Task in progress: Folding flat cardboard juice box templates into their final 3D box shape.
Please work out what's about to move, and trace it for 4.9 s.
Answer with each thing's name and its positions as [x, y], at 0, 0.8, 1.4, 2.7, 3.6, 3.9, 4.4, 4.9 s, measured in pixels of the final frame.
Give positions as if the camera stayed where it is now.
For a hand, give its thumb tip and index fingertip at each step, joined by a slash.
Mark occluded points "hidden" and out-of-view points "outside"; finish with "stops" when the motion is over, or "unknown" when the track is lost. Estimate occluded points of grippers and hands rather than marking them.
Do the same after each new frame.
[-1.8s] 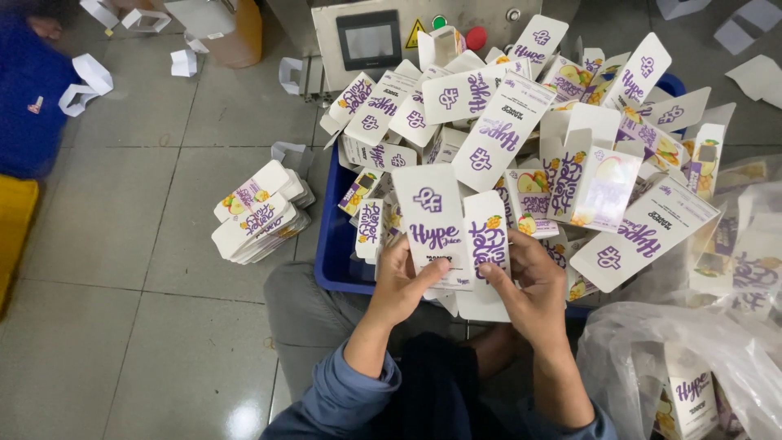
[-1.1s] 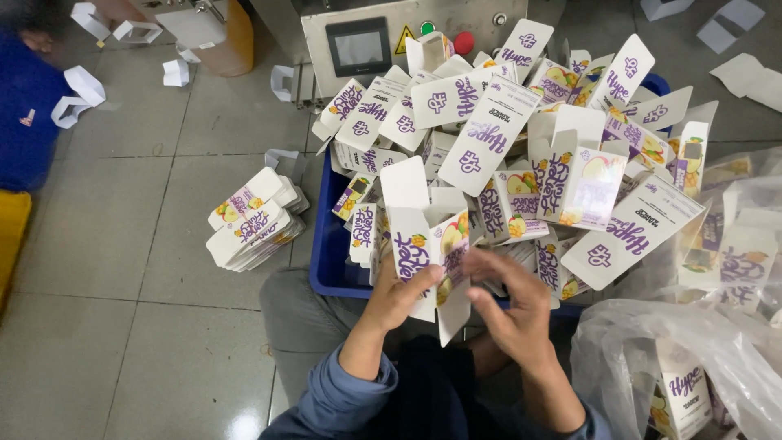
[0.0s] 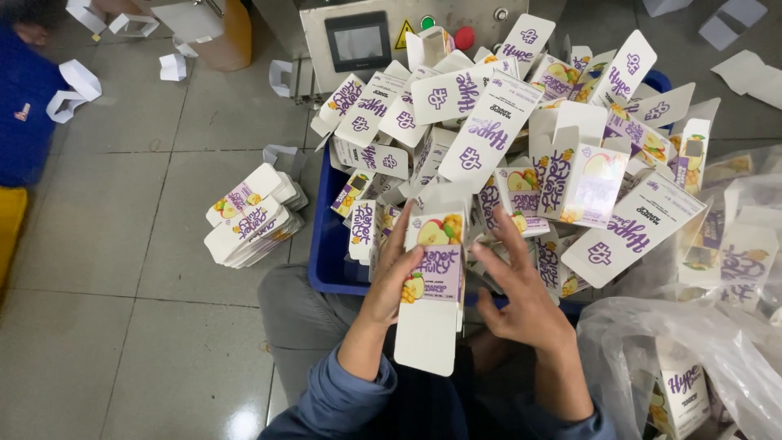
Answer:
white and purple juice box: [431, 279] [460, 281] [458, 297] [449, 298] [451, 277] [445, 275] [455, 281] [446, 275]
left hand: [417, 249]/[410, 203] [458, 302]/[435, 231] [459, 297]/[448, 273] [455, 296]/[448, 263] [464, 308]/[442, 229] [453, 306]/[436, 229] [458, 315]/[447, 230] [459, 313]/[436, 219]
right hand: [484, 286]/[469, 247] [478, 294]/[490, 233] [477, 290]/[516, 225] [472, 297]/[474, 262] [453, 284]/[456, 257] [462, 288]/[448, 255] [473, 265]/[469, 244] [469, 266]/[451, 237]

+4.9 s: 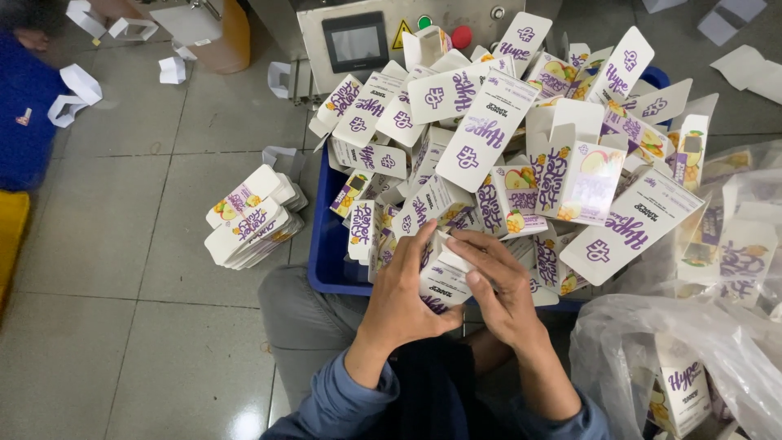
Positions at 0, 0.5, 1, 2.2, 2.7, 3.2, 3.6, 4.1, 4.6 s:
white and purple juice box: [445, 275] [441, 275] [451, 296] [443, 313] [335, 244] [360, 233] [368, 224] [334, 212] [334, 212]
left hand: [458, 313]/[434, 219] [464, 305]/[422, 209] [468, 309]/[440, 219] [443, 286]/[439, 257] [335, 218]/[317, 207] [358, 215]/[358, 213] [348, 212]/[344, 201] [280, 236]/[267, 218] [273, 248]/[239, 192]
right hand: [468, 266]/[450, 237] [438, 275]/[456, 243] [452, 280]/[465, 254] [466, 270]/[479, 270] [486, 319]/[465, 337] outside [370, 333]/[348, 340] [396, 335]/[382, 334] [403, 349]/[393, 343]

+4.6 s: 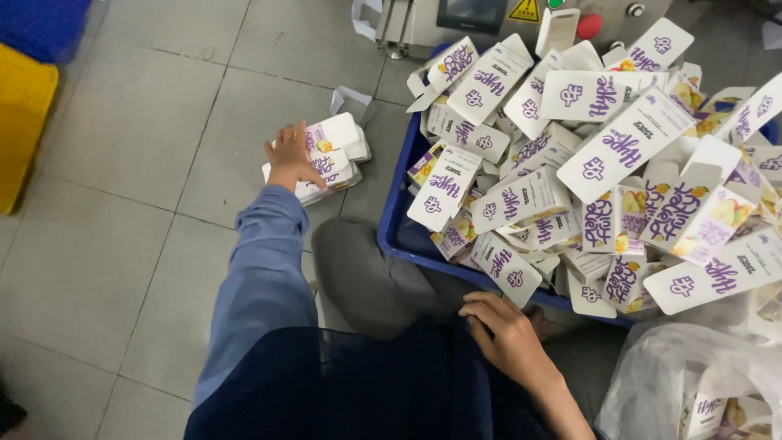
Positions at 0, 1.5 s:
bundle of flat juice box templates: [315, 154] [474, 251]
left hand: [325, 188]/[302, 121] [473, 263]/[462, 239]
right hand: [469, 319]/[462, 312] [494, 287]/[508, 235]

